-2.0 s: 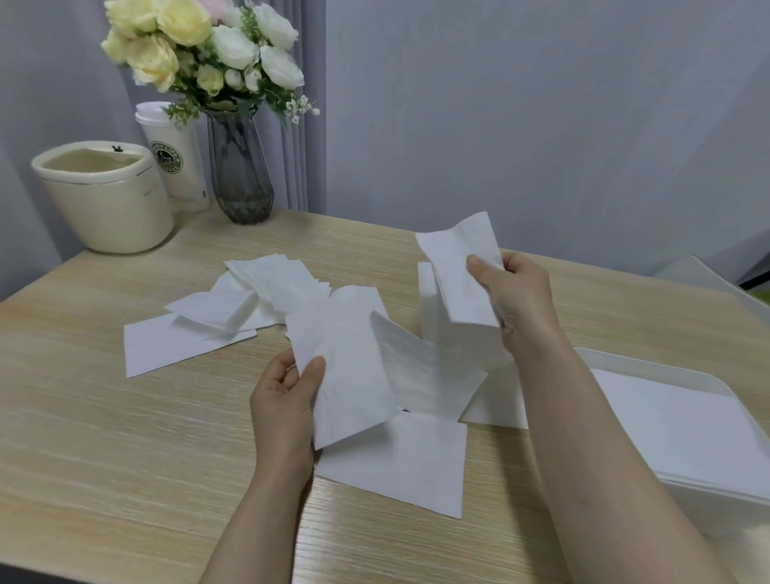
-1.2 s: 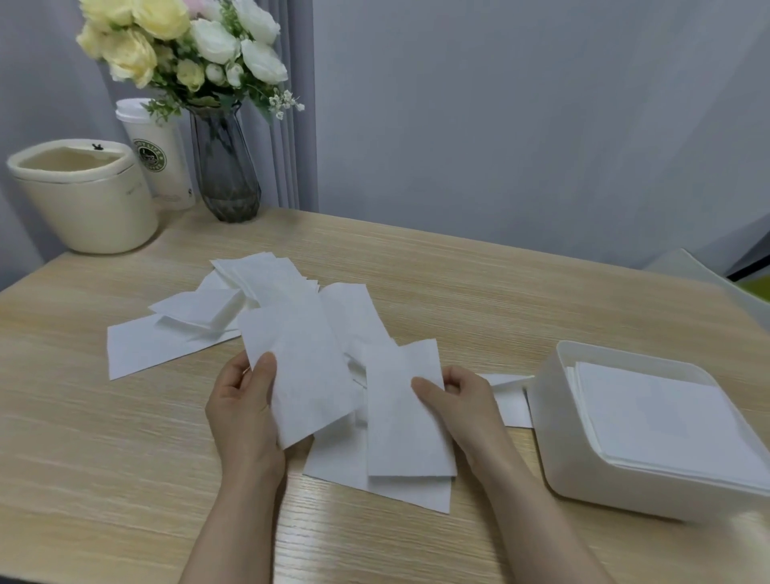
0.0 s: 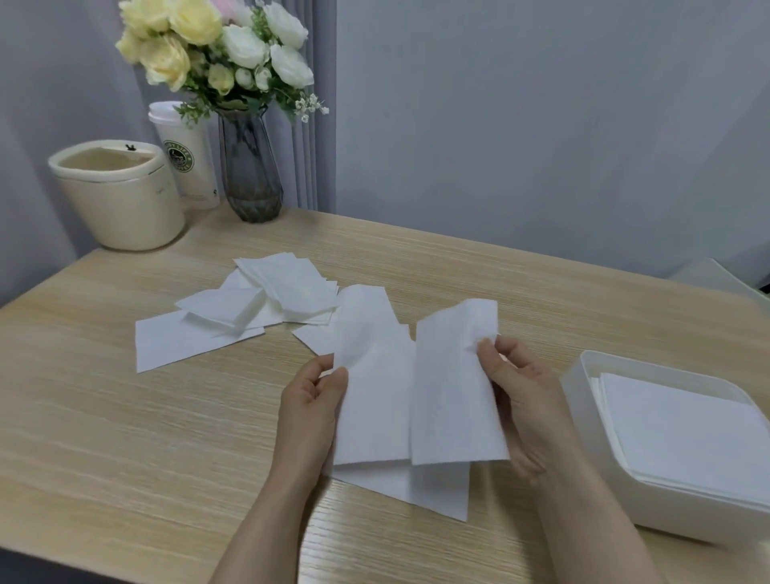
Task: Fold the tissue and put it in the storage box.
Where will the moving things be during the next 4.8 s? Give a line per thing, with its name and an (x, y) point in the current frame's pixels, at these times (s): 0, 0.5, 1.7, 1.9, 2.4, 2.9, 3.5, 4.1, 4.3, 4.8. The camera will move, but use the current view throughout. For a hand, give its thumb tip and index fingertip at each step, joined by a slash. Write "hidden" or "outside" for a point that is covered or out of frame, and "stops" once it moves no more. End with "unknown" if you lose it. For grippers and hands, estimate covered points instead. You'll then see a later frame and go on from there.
white folded tissue: (457, 385) (386, 398) (377, 398) (375, 399) (375, 398) (367, 392) (364, 393) (367, 394) (371, 396) hidden
white folded tissue: (467, 351) (467, 351) (467, 351) (465, 355) (467, 356) (464, 369) (443, 419) (465, 403) (479, 378) (376, 397)
left hand: (345, 371)/(357, 361) (346, 369)/(363, 361) (344, 369)/(359, 360) (343, 370)/(355, 361) (343, 370)/(355, 360) (332, 367)/(343, 358) (327, 368)/(339, 363) (332, 370)/(346, 362) (335, 370)/(351, 361) (342, 370)/(357, 360)
right hand: (471, 345)/(469, 344) (411, 375)/(409, 371) (467, 367)/(500, 351) (462, 370)/(504, 349) (479, 371)/(502, 332) (489, 382)/(491, 358) (451, 410)/(482, 384) (492, 389)/(490, 402) (506, 367)/(501, 374) (398, 377)/(399, 387)

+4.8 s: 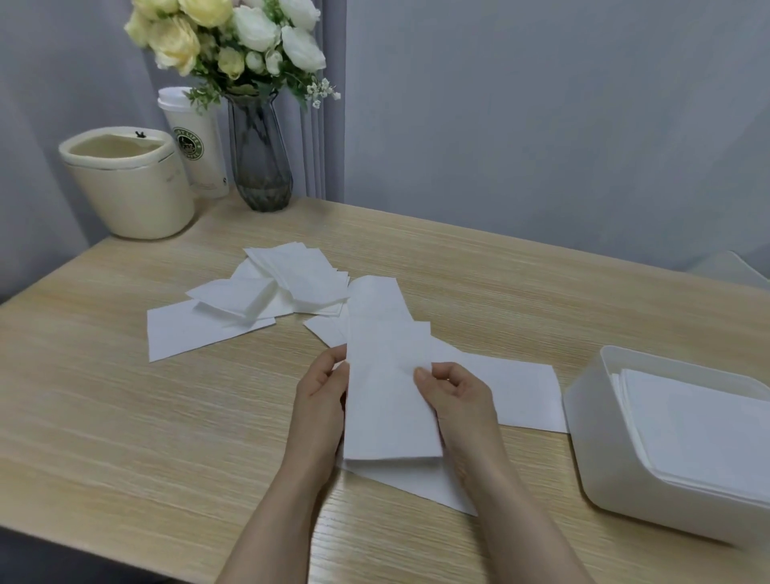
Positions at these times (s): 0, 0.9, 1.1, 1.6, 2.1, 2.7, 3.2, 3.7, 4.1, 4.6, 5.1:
white folded tissue: (391, 390) (390, 390) (396, 387) (385, 372) (471, 366) (687, 393) (721, 434) (722, 438) (710, 435) (721, 434) (721, 434)
left hand: (355, 362)/(370, 352) (364, 365)/(372, 352) (374, 359)/(384, 347) (370, 362)/(364, 349) (426, 358)/(430, 322) (638, 395)/(647, 363) (679, 433)/(680, 416) (713, 452)/(679, 453) (702, 445)/(663, 461) (609, 409)/(618, 382) (418, 388)/(424, 366)
right hand: (412, 370)/(413, 380) (424, 370)/(434, 350) (417, 381)/(434, 339) (422, 404)/(435, 366) (522, 378)/(508, 354) (765, 402)/outside outside (759, 468)/(713, 468) (762, 457)/(706, 467) (691, 428)/(660, 403) (479, 421)/(471, 393)

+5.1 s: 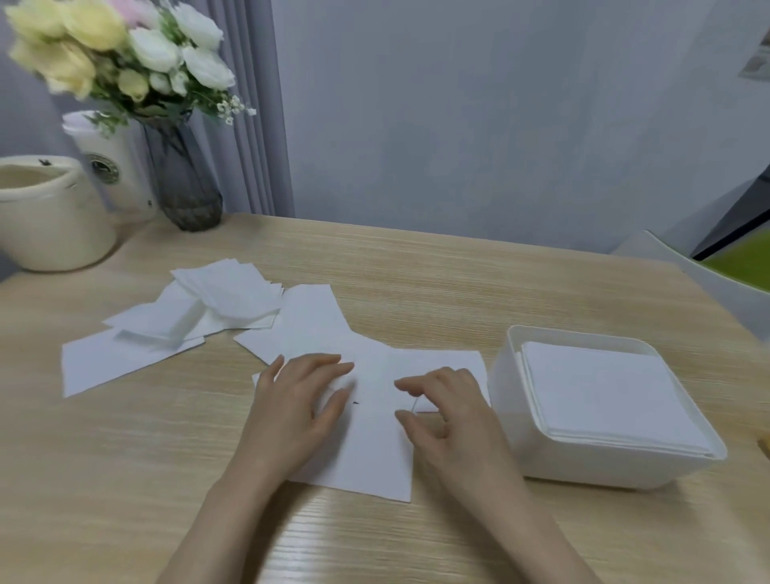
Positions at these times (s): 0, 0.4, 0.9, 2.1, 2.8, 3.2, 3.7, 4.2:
white folded tissue: (356, 452) (356, 452) (373, 457) (339, 382) (321, 387) (320, 387) (306, 390) (304, 450)
white folded tissue: (373, 367) (373, 367) (373, 367) hidden (382, 375) (398, 374) (367, 364) (343, 374)
left hand: (343, 387)/(352, 365) (328, 394)/(339, 377) (322, 383)/(336, 372) (314, 374)/(331, 368) (295, 372)/(315, 371) (295, 376)/(313, 363) (303, 379)/(313, 365) (299, 370)/(320, 373)
right hand: (396, 410)/(391, 385) (355, 425)/(375, 393) (418, 417)/(424, 433) (383, 406)/(379, 386) (395, 371)/(400, 372) (424, 378)/(426, 387) (391, 395)/(385, 394) (374, 396)/(357, 403)

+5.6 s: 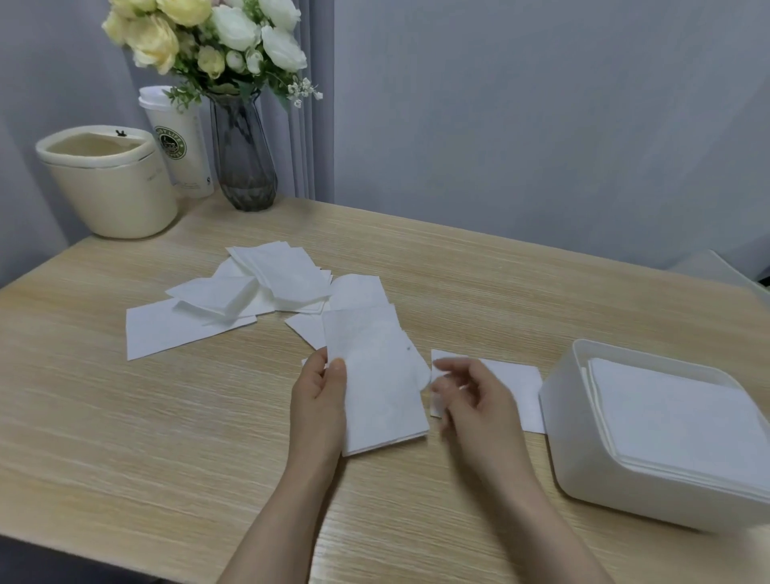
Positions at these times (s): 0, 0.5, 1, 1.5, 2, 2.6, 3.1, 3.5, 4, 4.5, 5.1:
white folded tissue: (499, 389) (464, 385) (462, 409) (445, 375) (398, 393) (394, 389) (367, 369) (385, 360) (418, 378) (573, 381) (681, 420)
left hand: (340, 361)/(363, 351) (341, 360)/(362, 351) (342, 363)/(364, 354) (347, 362)/(371, 358) (356, 355)/(382, 356) (361, 366)/(378, 355) (328, 353)/(334, 340) (373, 356)/(352, 323) (376, 357)/(369, 317) (507, 369)/(516, 341) (659, 403)/(640, 369)
right hand: (444, 379)/(433, 368) (473, 359)/(474, 349) (454, 367)/(458, 372) (468, 360)/(460, 343) (426, 371)/(421, 355) (427, 371)/(423, 350) (400, 419)/(419, 374) (405, 421)/(416, 362) (458, 395)/(456, 360) (651, 402)/(652, 387) outside

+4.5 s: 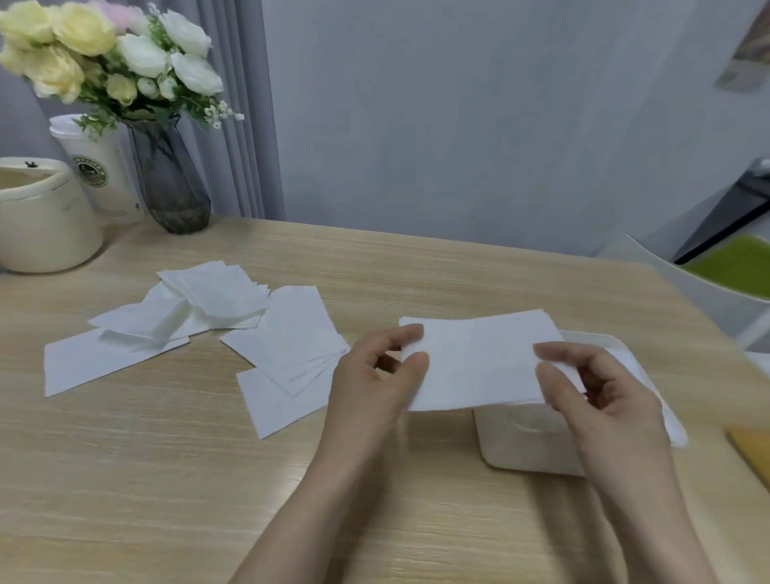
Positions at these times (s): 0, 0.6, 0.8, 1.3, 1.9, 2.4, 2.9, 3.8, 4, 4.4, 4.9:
white folded tissue: (484, 360) (573, 384) (567, 385) (563, 387) (560, 390) (573, 382) stops
white folded tissue: (297, 326) (297, 326) (297, 326) (297, 326) (297, 326) (297, 326) (297, 326) (299, 324) (299, 321) (323, 318) (260, 335)
white folded tissue: (253, 346) (253, 346) (253, 346) (253, 346) (253, 346) (253, 346) (253, 346) (253, 346) (253, 346) (253, 346) (269, 339)
left hand: (419, 355)/(424, 329) (545, 368)/(538, 342) (538, 369)/(533, 350) (536, 378)/(528, 364) (524, 377)/(521, 349) (472, 364)/(474, 337) (272, 368)/(277, 355) (259, 376)/(270, 358) (259, 377)/(267, 356) (243, 345)/(243, 324) (235, 338)/(250, 324)
right hand: (539, 369)/(535, 354) (657, 398)/(639, 378) (648, 402)/(633, 384) (640, 400)/(629, 386) (636, 402)/(619, 393) (563, 385)/(545, 364) (373, 387)/(361, 363) (319, 341)/(333, 318) (330, 331)/(325, 339) (358, 328)/(349, 328) (295, 343)/(289, 344)

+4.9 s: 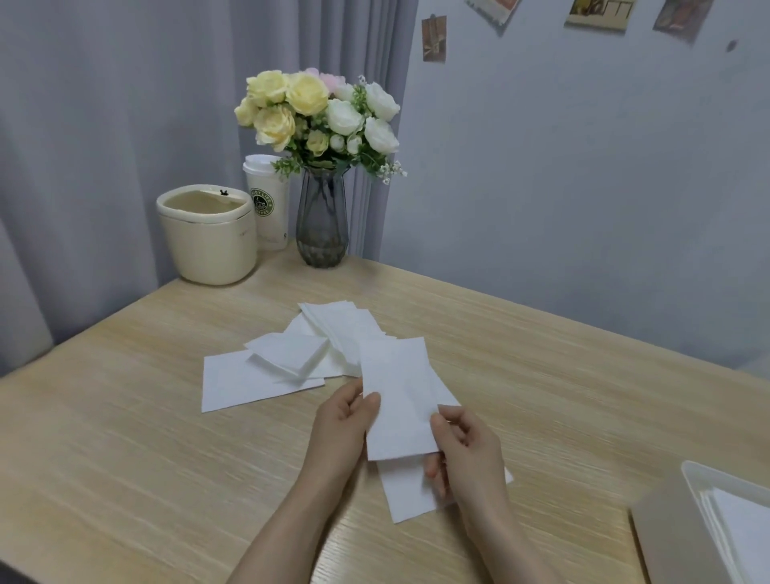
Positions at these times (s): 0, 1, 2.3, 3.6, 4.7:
white folded tissue: (399, 399) (378, 399) hidden hidden hidden
white folded tissue: (406, 401) (433, 396) (393, 393) (386, 409) (383, 399)
white folded tissue: (435, 464) (435, 464) (435, 464) (435, 464) (448, 436)
left hand: (379, 398)/(395, 387) (355, 406)/(371, 382) (369, 390)/(383, 382) (357, 403)/(366, 372) (354, 392)/(364, 382)
right hand: (434, 417)/(428, 416) (439, 420)/(459, 415) (426, 415)/(422, 426) (462, 401)/(464, 387) (460, 430)/(478, 409)

